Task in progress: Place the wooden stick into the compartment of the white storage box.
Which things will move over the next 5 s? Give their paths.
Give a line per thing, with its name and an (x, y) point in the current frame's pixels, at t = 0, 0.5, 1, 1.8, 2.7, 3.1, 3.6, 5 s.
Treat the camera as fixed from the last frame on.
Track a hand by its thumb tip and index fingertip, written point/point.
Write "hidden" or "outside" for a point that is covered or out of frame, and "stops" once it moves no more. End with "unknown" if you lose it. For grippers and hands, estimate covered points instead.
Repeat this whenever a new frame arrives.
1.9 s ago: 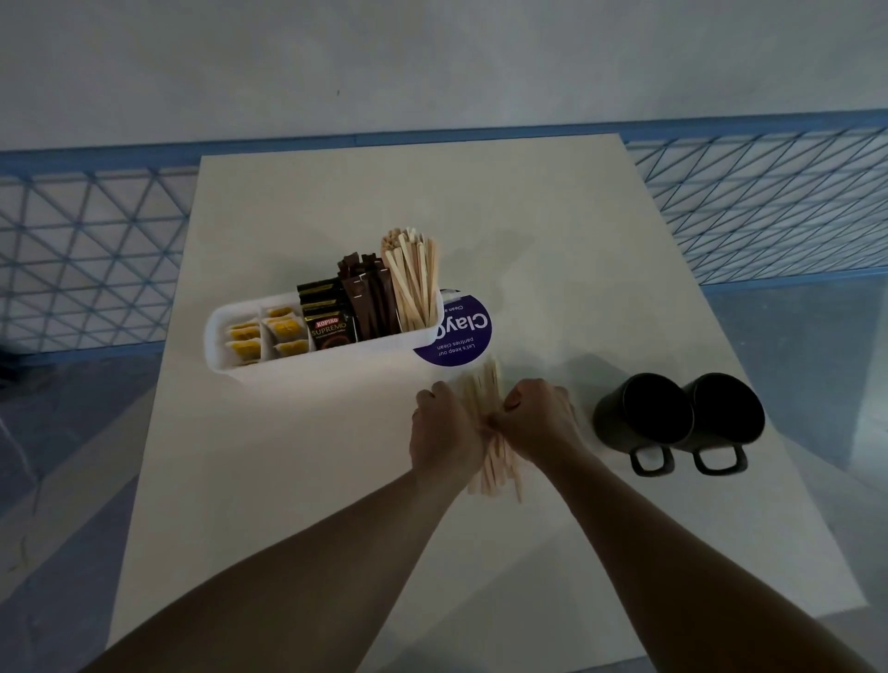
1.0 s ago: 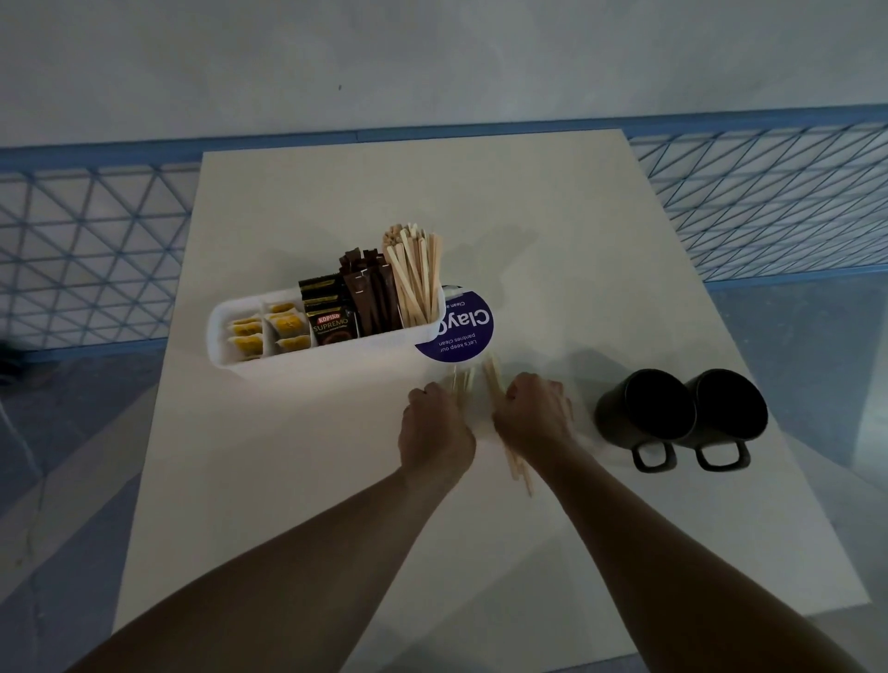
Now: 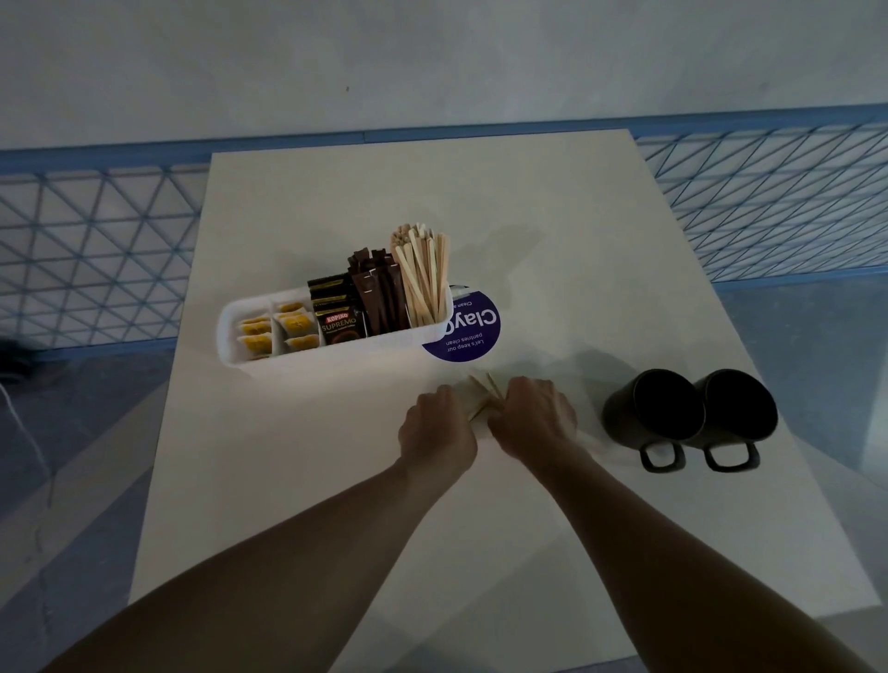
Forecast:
bunch of wooden sticks: (476, 412) (463, 412) (448, 404) (459, 406) (451, 400) (447, 405) (427, 408) (396, 226)
bunch of wooden sticks: (494, 395) (502, 390) (524, 372) (509, 409) (511, 416) (510, 443) (496, 450) (458, 219)
left hand: (458, 423)/(449, 401) (461, 432)/(452, 404) (444, 416)/(439, 412) (448, 435)/(439, 420) (452, 422)/(445, 419) (446, 427)/(447, 420) (429, 435)/(434, 424) (400, 221)/(417, 220)
right hand: (508, 406)/(509, 413) (515, 402)/(513, 399) (528, 381)/(526, 389) (527, 429)/(527, 428) (522, 433)/(521, 441) (504, 476)/(509, 466) (506, 465)/(513, 466) (449, 227)/(430, 220)

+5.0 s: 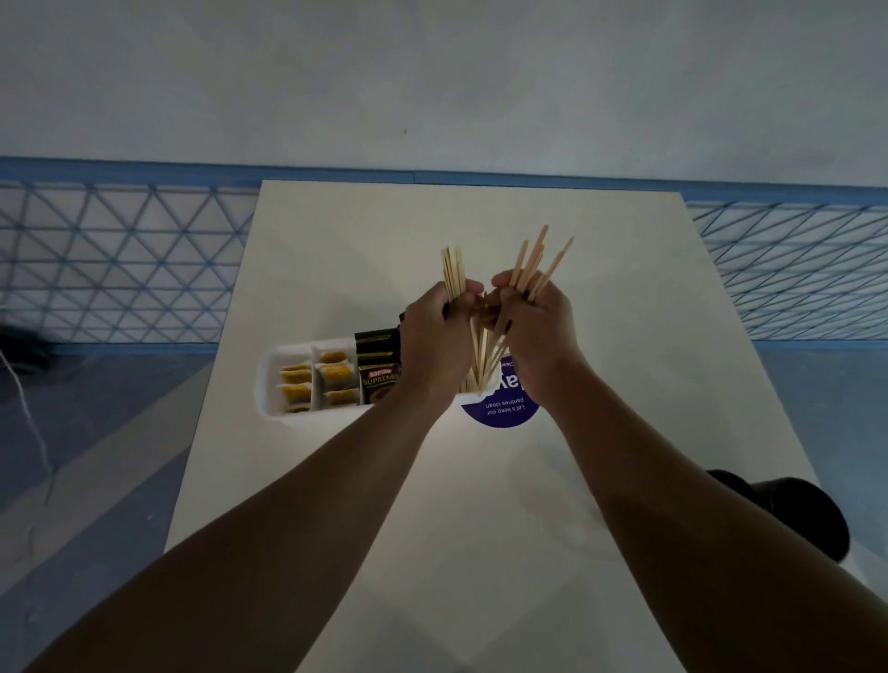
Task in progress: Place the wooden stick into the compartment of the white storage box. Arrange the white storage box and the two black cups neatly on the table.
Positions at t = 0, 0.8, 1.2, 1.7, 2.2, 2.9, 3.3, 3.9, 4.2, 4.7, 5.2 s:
white storage box: (375, 380) (375, 380) (375, 380) (375, 380) (375, 380) (375, 380) (375, 380) (387, 381) (387, 381) (385, 352) (377, 262)
bunch of wooden sticks: (458, 294) (468, 320) hidden hidden hidden hidden hidden hidden hidden hidden hidden
bunch of wooden sticks: (522, 291) (489, 320) hidden hidden hidden hidden hidden hidden hidden hidden hidden
left hand: (463, 290)/(481, 290) (467, 312)/(463, 285) (446, 308)/(433, 269) (429, 323)/(431, 285) (450, 310)/(444, 282) (450, 314)/(436, 270) (347, 324)/(330, 303) (328, 430)/(273, 384) (324, 418)/(278, 381) (323, 377)/(281, 344) (323, 276)/(281, 247)
right hand: (510, 297)/(492, 289) (481, 332)/(479, 322) (513, 332)/(503, 289) (467, 356)/(490, 310) (483, 345)/(474, 297) (503, 369)/(488, 328) (486, 393)/(499, 334) (434, 415)/(475, 350) (438, 405)/(472, 361) (435, 370)/(470, 328) (421, 278)/(460, 238)

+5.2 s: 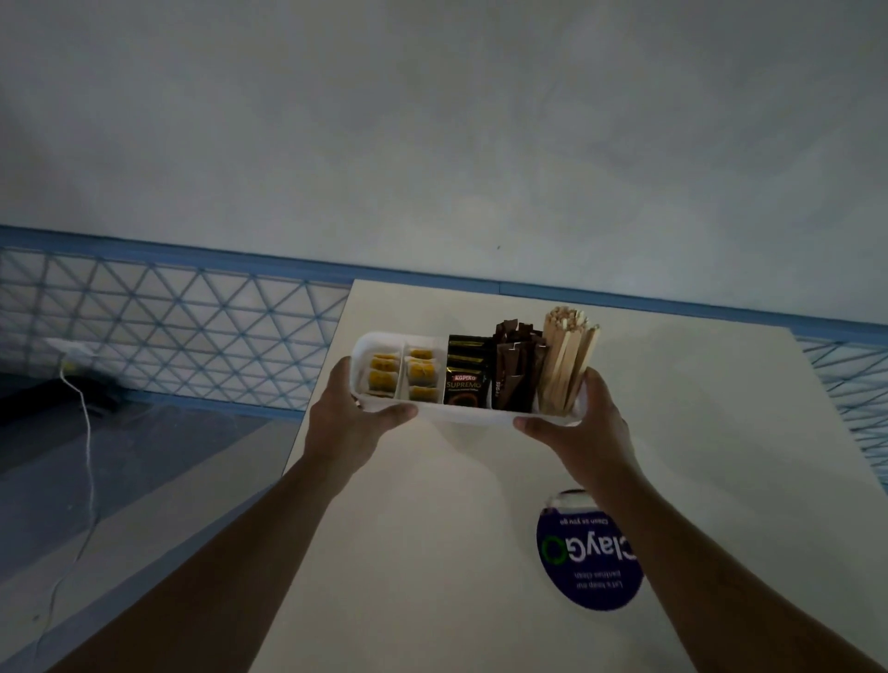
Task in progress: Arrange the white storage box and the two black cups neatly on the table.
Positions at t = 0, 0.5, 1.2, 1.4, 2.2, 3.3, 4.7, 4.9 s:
white storage box: (466, 387) (467, 329) (465, 334) stops
black cup: outside outside outside outside outside outside (728, 468) (677, 412)
black cup: outside outside outside outside outside outside (829, 520) (769, 454)
left hand: (415, 406)/(376, 367) (420, 343)/(390, 316) (421, 345)/(391, 320) (418, 346)/(365, 308) (651, 525)/(621, 486) outside (750, 509)/(754, 536) (695, 444)/(704, 469)
right hand: (516, 417)/(561, 375) (509, 354)/(546, 325) (509, 356)/(547, 324) (522, 358)/(577, 317) (749, 508)/(755, 473) outside (859, 559)/(827, 590) (797, 484)/(767, 513)

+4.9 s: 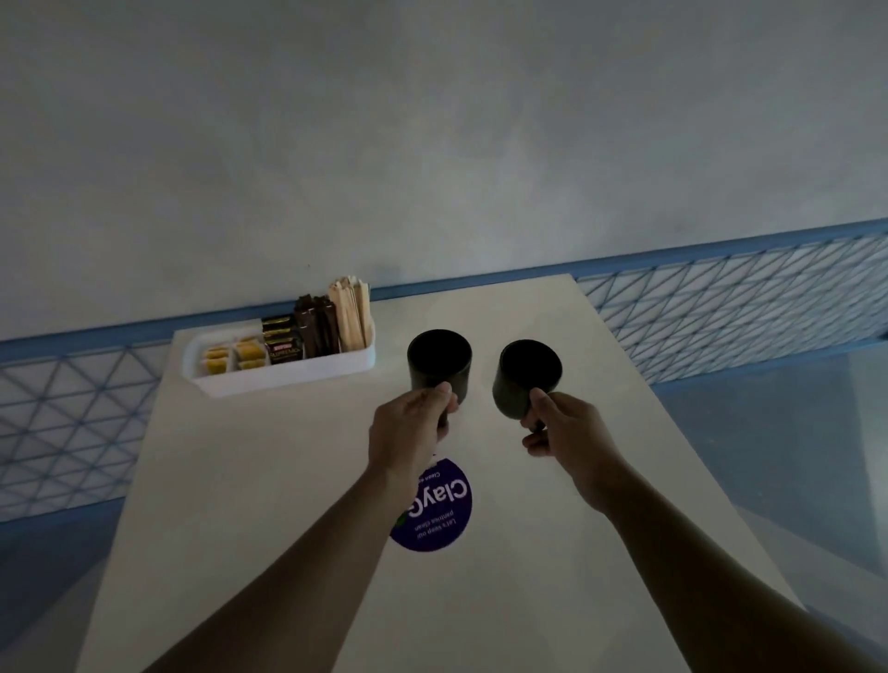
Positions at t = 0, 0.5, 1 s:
black cup: (438, 365) (407, 331) (405, 325)
black cup: (526, 376) (474, 317) (462, 305)
left hand: (447, 385)/(459, 403) (418, 345)/(427, 352) (417, 335)/(424, 341)
right hand: (537, 392)/(524, 421) (485, 335)/(475, 357) (475, 323)/(467, 345)

